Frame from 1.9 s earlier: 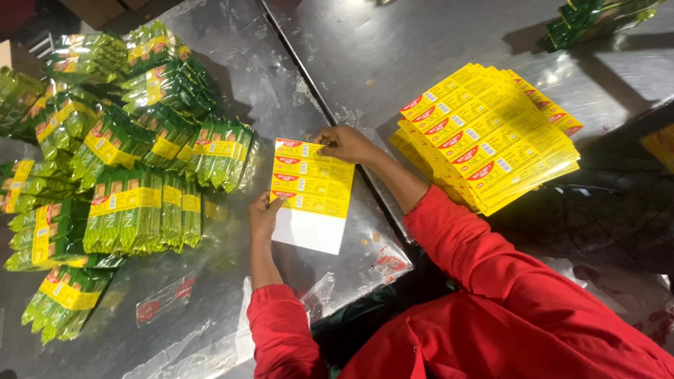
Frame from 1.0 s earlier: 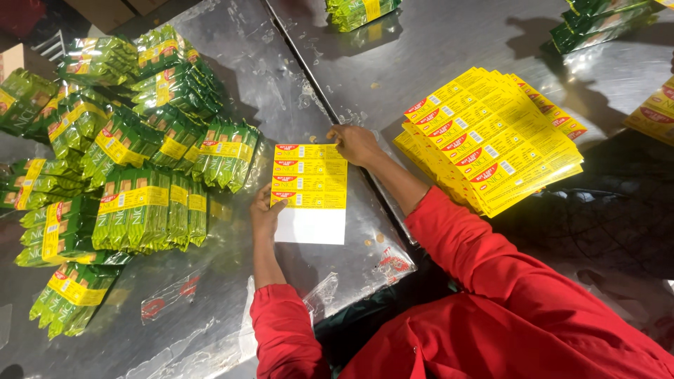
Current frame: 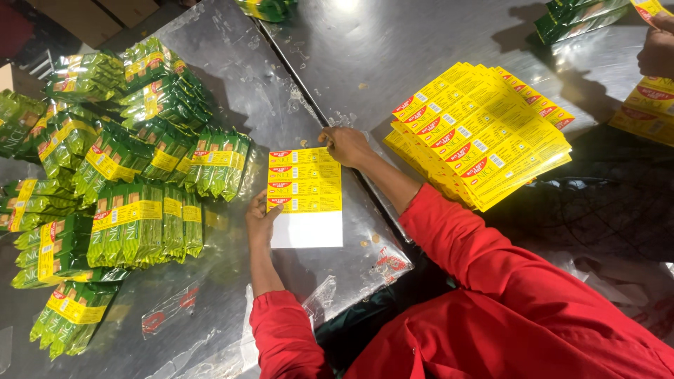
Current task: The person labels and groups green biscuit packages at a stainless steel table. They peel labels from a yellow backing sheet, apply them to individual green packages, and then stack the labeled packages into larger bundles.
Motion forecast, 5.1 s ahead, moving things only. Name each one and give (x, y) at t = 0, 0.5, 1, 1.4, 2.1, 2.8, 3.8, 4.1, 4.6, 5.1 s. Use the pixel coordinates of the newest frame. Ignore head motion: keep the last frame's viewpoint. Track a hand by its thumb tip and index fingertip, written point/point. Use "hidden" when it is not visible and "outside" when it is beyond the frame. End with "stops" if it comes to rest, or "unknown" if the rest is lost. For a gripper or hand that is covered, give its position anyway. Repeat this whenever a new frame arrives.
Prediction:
yellow label sheet with white backing: (305, 197) (305, 197) (305, 198) (300, 200) (302, 181) (290, 190) (336, 242) (344, 248) (342, 264) (349, 289)
bundle of green biscuit packs: hidden hidden hidden hidden hidden outside (322, 83) (304, 111) (279, 224) (282, 246)
left hand: (282, 205)/(269, 189) (282, 206)/(269, 189) (283, 207)/(269, 189) (274, 199)/(253, 185) (381, 275)/(357, 235) (325, 257)/(300, 229) (354, 283)/(343, 273) (326, 256)/(284, 251) (320, 272)/(281, 260) (318, 327)/(308, 332)
right hand: (335, 147)/(323, 140) (335, 148)/(324, 141) (328, 153)/(324, 137) (327, 154)/(322, 135) (374, 195)/(360, 168) outside (325, 108)/(326, 81) (309, 135)/(296, 108) (275, 207)/(258, 197) (372, 333)/(340, 312)

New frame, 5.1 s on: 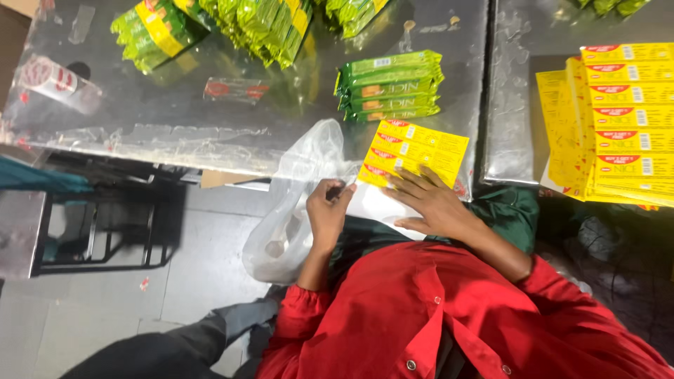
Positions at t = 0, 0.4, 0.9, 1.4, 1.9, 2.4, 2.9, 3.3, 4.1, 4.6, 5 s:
yellow label sheet with white backing: (409, 177) (425, 187) (423, 188) (415, 189) (416, 193) (393, 190) (299, 150) (309, 151) stops
bundle of green biscuit packs: (390, 87) (390, 87) (390, 87) (390, 87) (390, 87) (390, 87) (390, 87) (390, 87) (414, 113) (429, 92) (426, 97)
yellow label strip: hidden hidden hidden hidden (430, 203) (488, 151) (453, 143) (451, 137) (454, 97) (500, 110) (499, 138)
left hand: (352, 188)/(340, 186) (374, 213)/(373, 195) (397, 229)/(395, 217) (404, 232)/(400, 218) (394, 225)/(389, 207) (328, 178)/(333, 174) (335, 132)/(318, 118) (390, 116)/(391, 103) (382, 125)/(399, 75) (394, 134)/(376, 95) (414, 150)/(387, 121)
right hand: (396, 225)/(384, 188) (393, 213)/(387, 192) (402, 220)/(402, 204) (414, 220)/(411, 207) (426, 190)/(427, 184) (532, 147)/(526, 154) (470, 203)/(462, 193) (422, 205)/(422, 194) (408, 182)/(409, 165) (441, 130)/(459, 116) (413, 153)/(456, 96)

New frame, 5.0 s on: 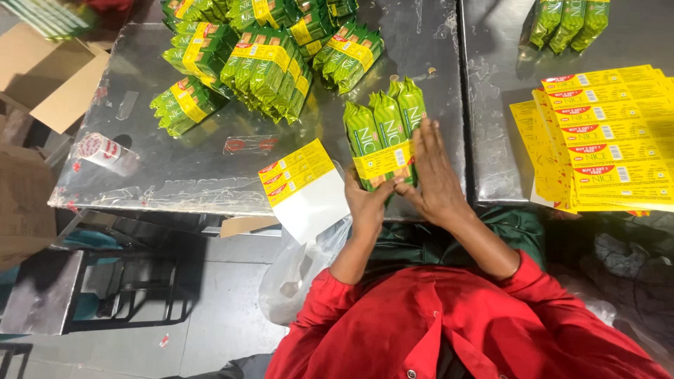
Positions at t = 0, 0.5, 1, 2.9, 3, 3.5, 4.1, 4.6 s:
bundle of green biscuit packs: (385, 135) (362, 59) (322, 35) (250, 43) stops
yellow label strip: (383, 161) (359, 58) (309, 28) (244, 44) stops
green biscuit bundle with yellow band: (569, 21) (569, 21) (569, 21) (399, 43) (392, 43) (369, 46) (359, 69) (355, 74)
green biscuit bundle with yellow band: hidden hidden hidden outside outside outside (357, 58) (357, 59)
green biscuit bundle with yellow band: hidden hidden hidden (640, 15) (640, 15) (640, 15) (640, 15) (569, 14)
left hand: (397, 179)/(370, 157) (326, 103)/(283, 70) (267, 99)/(246, 55) (389, 112)/(371, 76) (380, 111)/(362, 81) (360, 100)/(340, 80) (387, 107)/(352, 68) (374, 95)/(346, 67)
right hand: (395, 182)/(420, 129) (378, 67)/(394, 47) (334, 46)/(365, 26) (426, 45)/outside unknown

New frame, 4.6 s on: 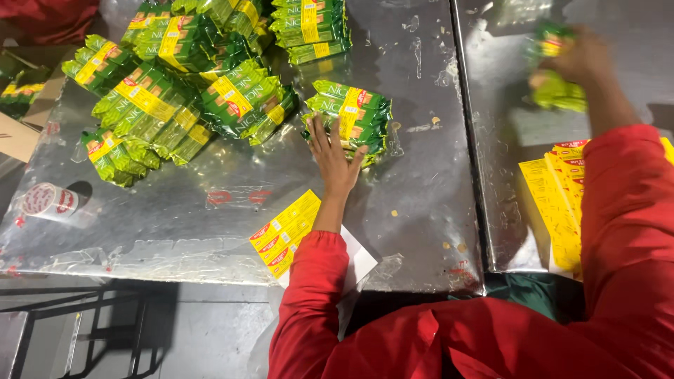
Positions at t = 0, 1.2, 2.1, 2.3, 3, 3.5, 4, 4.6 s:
yellow label sheet with white backing: (310, 248) (310, 248) (310, 248) (310, 248) (301, 234) (303, 232) (302, 233) (316, 239)
green biscuit bundle with yellow band: (353, 142) (306, 96) hidden hidden hidden hidden hidden hidden
green biscuit bundle with yellow band: (350, 112) (298, 68) hidden hidden hidden hidden hidden hidden
green biscuit bundle with yellow band: (558, 68) (293, 39) (304, 20) (304, 20) (304, 20) (304, 20) (304, 20) hidden
bundle of green biscuit packs: hidden hidden hidden hidden hidden outside (521, 87) (381, 137)
bundle of green biscuit packs: hidden hidden hidden hidden hidden outside (474, 74) (332, 136)
left hand: (367, 145)/(338, 117) (309, 134)/(303, 124) (313, 125)/(299, 114) (332, 125)/(322, 112) (372, 238)/(352, 214) (374, 243)/(355, 220) (373, 240)/(354, 221) (339, 260)/(323, 244)
right hand: (532, 71)/(568, 25) (318, 108)/(300, 63) (374, 217)/(367, 183) (404, 250)/(399, 221) (647, 104)/outside outside (480, 90)/(486, 41) (333, 160)/(328, 103)

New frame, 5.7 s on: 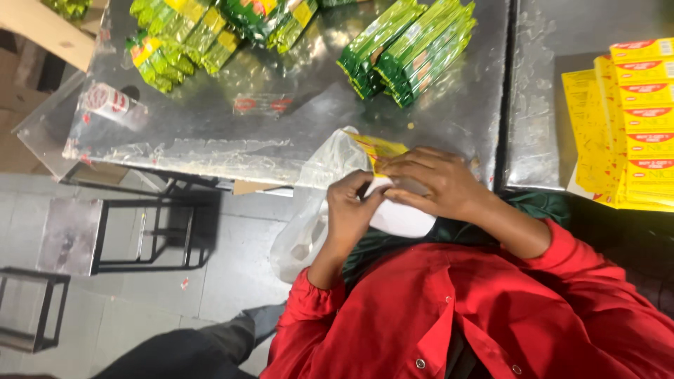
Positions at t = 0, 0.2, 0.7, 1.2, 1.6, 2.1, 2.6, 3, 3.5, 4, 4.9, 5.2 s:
yellow label sheet with white backing: (392, 189) (409, 200) (402, 193) (321, 151) (330, 148) stops
bundle of green biscuit packs: (425, 53) (425, 53) (425, 53) (425, 53) (425, 53) (425, 53) (425, 53) (425, 53) (425, 53) (425, 53) (429, 112) (424, 126)
yellow label strip: hidden hidden hidden (559, 53) (392, 156) (461, 176) (462, 168) (311, 139) (375, 146) (482, 181) (500, 166) (463, 156)
yellow label strip: hidden hidden hidden (558, 85) (414, 155) (476, 186) (509, 175) (636, 147) (531, 169) (534, 146) stops
left hand: (384, 187)/(377, 182) (399, 192)/(392, 185) (394, 186)/(389, 175) (297, 162)/(270, 145) (382, 144)/(389, 141) (432, 163)/(431, 159) (426, 165)/(430, 152) (288, 139)/(278, 143) (358, 151)/(339, 135) (461, 186)/(458, 158) (414, 161)/(419, 129) (412, 176)/(419, 143)
right hand: (389, 197)/(387, 173) (399, 184)/(399, 171) (426, 154)/(424, 150) (586, 92)/(576, 94) (436, 202)/(433, 190) (483, 162)/(492, 142) (538, 166)/(549, 158) (620, 177)/outside (524, 186)/(548, 150) (477, 170)/(496, 140) (480, 158)/(485, 149) (448, 150)/(458, 119)

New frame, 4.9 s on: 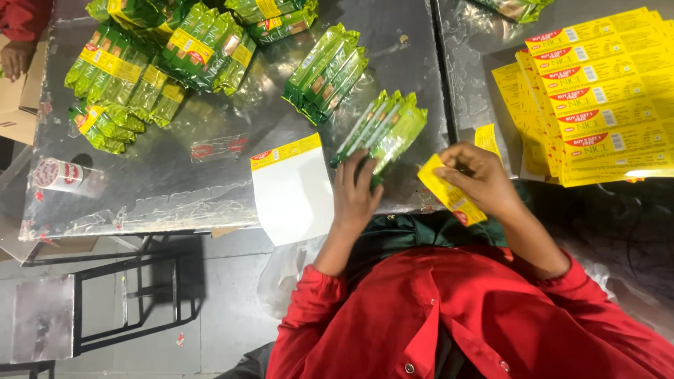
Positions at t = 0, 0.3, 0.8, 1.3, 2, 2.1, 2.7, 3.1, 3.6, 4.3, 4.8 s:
bundle of green biscuit packs: (381, 137) (377, 154) (373, 158) (361, 141) (344, 153) (335, 158) (229, 89) (159, 19) (170, 17) stops
bundle of green biscuit packs: (324, 74) (324, 74) (324, 74) (324, 74) (324, 74) (324, 74) (324, 74) (324, 74) (345, 78) (405, 127) (405, 127)
yellow label strip: (451, 191) (408, 192) (402, 200) (373, 168) (350, 181) (337, 188) (229, 91) (157, 20) (167, 15) stops
yellow label strip: (488, 142) (488, 142) (488, 142) (488, 142) (488, 142) (488, 142) (488, 142) (488, 142) (488, 142) (467, 199) (471, 174)
left hand: (378, 185)/(374, 157) (378, 202)/(376, 171) (378, 207)/(382, 172) (352, 168)/(336, 110) (357, 189)/(311, 151) (355, 190)/(309, 157) (238, 113)/(225, 107) (168, 34)/(136, 50) (338, 109)/(313, 59) (467, 202)/(455, 161) (432, 185)/(414, 154)
right hand: (439, 173)/(442, 164) (407, 172)/(410, 139) (396, 173)/(400, 142) (394, 180)/(401, 148) (381, 186)/(393, 138) (362, 208)/(371, 148) (388, 148)/(386, 123) (476, 2)/outside (464, 131)/(471, 98) (482, 182)/(475, 167) (482, 165)/(485, 161)

